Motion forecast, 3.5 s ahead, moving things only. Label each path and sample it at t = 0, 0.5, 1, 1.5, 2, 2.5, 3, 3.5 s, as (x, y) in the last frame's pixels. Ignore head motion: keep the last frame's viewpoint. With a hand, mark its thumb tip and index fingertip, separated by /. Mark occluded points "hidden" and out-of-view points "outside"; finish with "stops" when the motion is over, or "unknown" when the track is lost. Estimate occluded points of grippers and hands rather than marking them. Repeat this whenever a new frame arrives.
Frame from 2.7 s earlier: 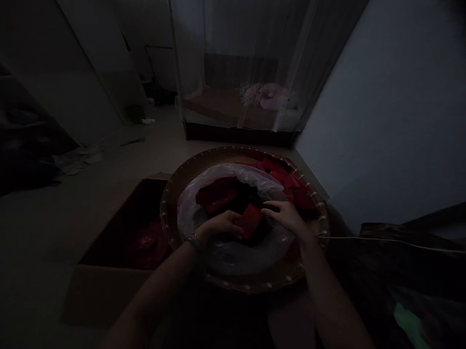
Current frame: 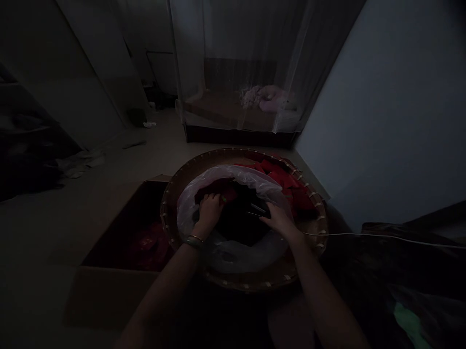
red fabric piece: (221, 193) (229, 198) (243, 212) (241, 214) (246, 208) (247, 207) (248, 207) (244, 211)
left hand: (222, 203)/(221, 196) (225, 204)/(233, 203) (239, 212)/(242, 197) (238, 209)/(240, 199) (238, 211)/(242, 206) (238, 212)/(241, 209) (235, 210)/(239, 206) (228, 205)/(235, 197)
right hand: (261, 217)/(261, 205) (259, 202)/(255, 200) (252, 209)/(248, 199) (251, 209)/(244, 197) (253, 207)/(251, 211) (250, 208)/(251, 205) (248, 212)/(246, 206) (254, 205)/(243, 209)

